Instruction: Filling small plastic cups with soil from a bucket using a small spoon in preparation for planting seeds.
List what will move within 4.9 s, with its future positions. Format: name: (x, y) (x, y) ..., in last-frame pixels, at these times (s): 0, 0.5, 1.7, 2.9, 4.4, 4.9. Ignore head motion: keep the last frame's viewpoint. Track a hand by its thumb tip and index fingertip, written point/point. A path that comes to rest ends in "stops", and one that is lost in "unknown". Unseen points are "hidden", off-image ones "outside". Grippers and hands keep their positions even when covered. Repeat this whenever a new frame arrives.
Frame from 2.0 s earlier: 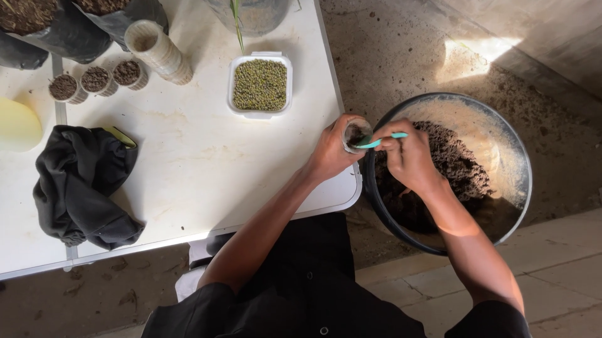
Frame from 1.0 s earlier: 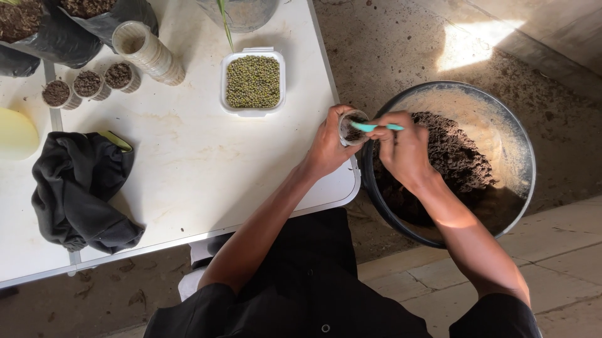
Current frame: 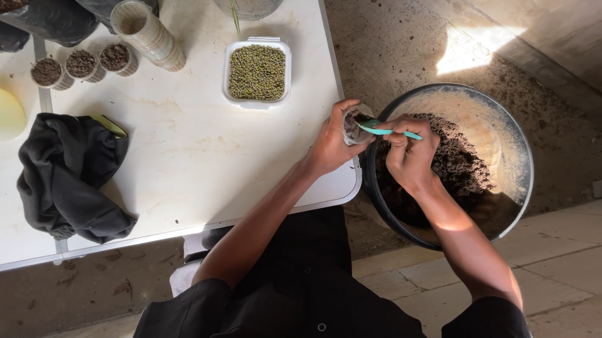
small teal plastic spoon: (387, 131) (377, 135) (433, 114) (421, 130) (376, 129) (384, 125)
left hand: (372, 138)/(355, 103) (371, 133)/(353, 110) (365, 134)/(362, 106) (366, 137)/(361, 109) stops
right hand: (399, 127)/(393, 130) (387, 128)/(383, 129) (435, 105)/(432, 112) (427, 134)/(426, 132) (389, 131)/(375, 125) (396, 125)/(383, 122)

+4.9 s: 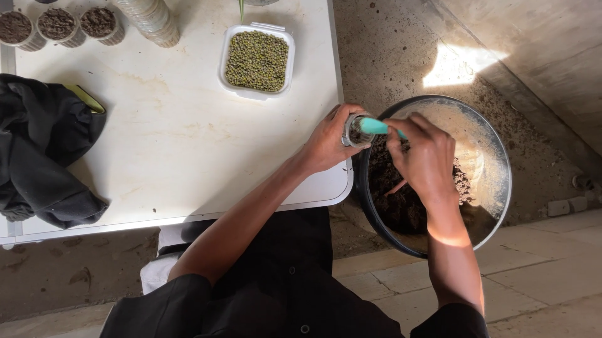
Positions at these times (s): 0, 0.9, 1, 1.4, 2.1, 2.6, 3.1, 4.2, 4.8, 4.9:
small teal plastic spoon: (384, 130) (375, 138) (371, 136) (380, 134) (372, 150) (369, 137) (370, 132) (425, 140) (398, 134) (394, 139)
left hand: (370, 143)/(363, 115) (362, 139)/(365, 107) (366, 143)/(367, 111) (363, 141)/(373, 107) (364, 141)/(367, 107) (366, 139)/(358, 112) (365, 136)/(367, 107) (369, 138)/(358, 108) stops
right hand: (395, 131)/(384, 127) (383, 141)/(372, 141) (373, 142)/(364, 139) (385, 141)/(376, 138) (376, 146)/(369, 149) (378, 140)/(370, 141) (376, 133)/(371, 136) (431, 136)/(426, 127) (399, 146)/(406, 145) (401, 139)/(399, 148)

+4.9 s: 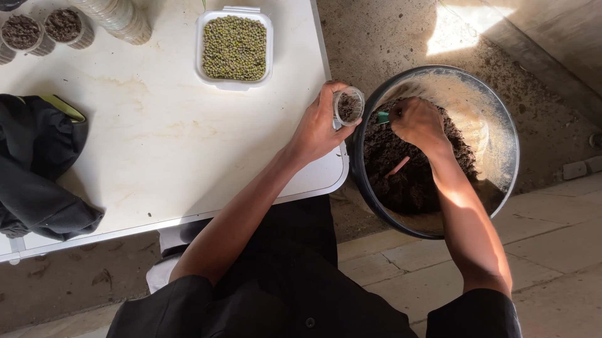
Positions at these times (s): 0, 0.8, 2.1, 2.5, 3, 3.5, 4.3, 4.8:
small clear plastic cup: (348, 106) (355, 113) (341, 105) (329, 96) (323, 91) (313, 85) (321, 98) (321, 92)
small teal plastic spoon: (389, 116) (387, 112) (354, 124) (332, 103) (323, 101) (305, 90) (314, 83) (431, 108)
left hand: (358, 120)/(347, 89) (363, 126)/(359, 92) (353, 115)/(340, 86) (346, 107)/(321, 73) (338, 108)/(315, 72) (322, 97)/(310, 61) (337, 112)/(327, 80) (334, 104)/(327, 68)
right hand: (397, 116)/(396, 126) (396, 112)/(382, 108) (366, 121)/(352, 123) (347, 101)/(335, 105) (325, 107)/(325, 108) (305, 96)/(304, 95) (314, 93)/(309, 94) (433, 115)/(423, 112)

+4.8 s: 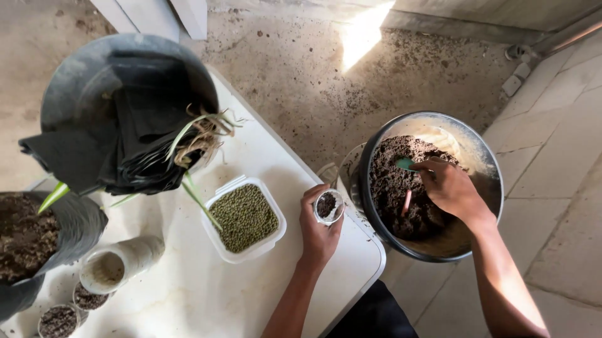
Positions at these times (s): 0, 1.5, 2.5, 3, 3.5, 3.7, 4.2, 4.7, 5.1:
small clear plastic cup: (328, 207) (342, 210) (339, 210) (339, 207) (340, 205) (339, 207) (340, 210) stops
small teal plastic spoon: (414, 166) (378, 174) (361, 204) (351, 218) (340, 217) (350, 224) (346, 213) (337, 221) (336, 219)
left hand: (342, 207)/(323, 188) (354, 210)/(342, 192) (357, 213)/(335, 193) (352, 213)/(329, 188) (353, 214)/(329, 195) (356, 216)/(329, 193) (356, 218)/(334, 197) (351, 218)/(336, 200) (348, 218)/(334, 198)
right hand: (421, 173)/(409, 170) (380, 183)/(387, 179) (380, 213)/(362, 202) (364, 226)/(358, 225) (347, 224)/(343, 222) (363, 224)/(349, 215) (357, 216)/(347, 207) (349, 223)/(345, 227) (343, 225)/(336, 227)

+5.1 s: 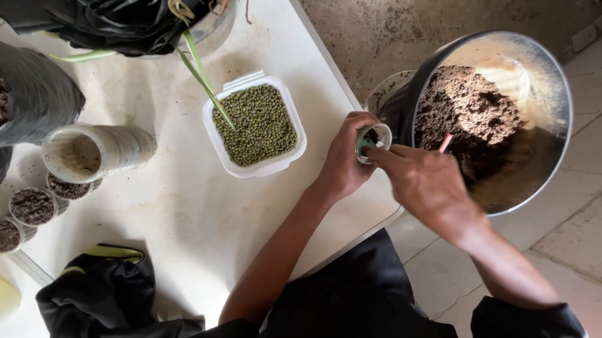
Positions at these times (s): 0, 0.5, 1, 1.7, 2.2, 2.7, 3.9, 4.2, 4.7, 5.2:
small teal plastic spoon: (371, 150) (369, 154) (371, 151) (381, 147) (381, 144) (379, 148) (381, 158) (377, 152) (379, 150) (376, 155)
left hand: (380, 153)/(373, 124) (383, 153)/(370, 124) (376, 150)/(370, 127) (391, 158)/(384, 128) (384, 151)/(379, 118) (385, 149)/(374, 122) (374, 145)/(370, 122) (379, 148)/(359, 134) (381, 147)/(373, 120) (383, 152)/(368, 130)
right hand: (380, 158)/(368, 160) (381, 159)/(373, 158) (402, 159)/(364, 149) (425, 156)/(384, 141) (405, 149)/(385, 141) (400, 158)/(380, 143) (393, 164)/(379, 148) (391, 156)/(378, 141) (419, 156)/(384, 141) (406, 153)/(378, 146)

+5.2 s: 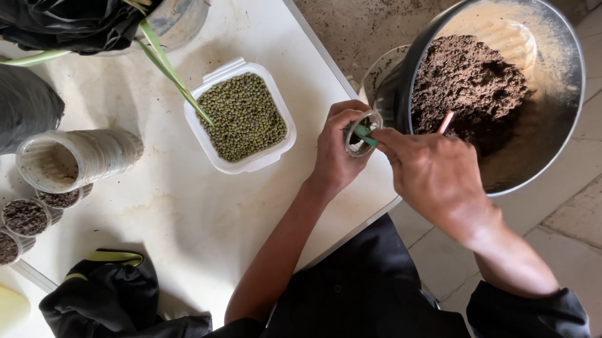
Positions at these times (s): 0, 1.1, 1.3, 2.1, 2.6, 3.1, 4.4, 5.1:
small clear plastic cup: (363, 132) (354, 125) (352, 124) (360, 117) (355, 114) (357, 111) (342, 123) (342, 123)
small teal plastic spoon: (371, 140) (354, 128) (368, 135) (367, 124) (457, 93) (434, 69) (428, 60) (426, 60)
left hand: (379, 136)/(360, 114) (368, 129)/(349, 111) (372, 131)/(344, 108) (375, 132)/(346, 99) (379, 127)/(350, 90) (378, 124)/(358, 91) unknown
right hand: (402, 136)/(372, 130) (373, 136)/(355, 122) (386, 139)/(366, 126) (397, 130)/(364, 127) (461, 98)/(459, 73) (463, 72)/(427, 64) (441, 61)/(440, 62) (432, 60)/(436, 54)

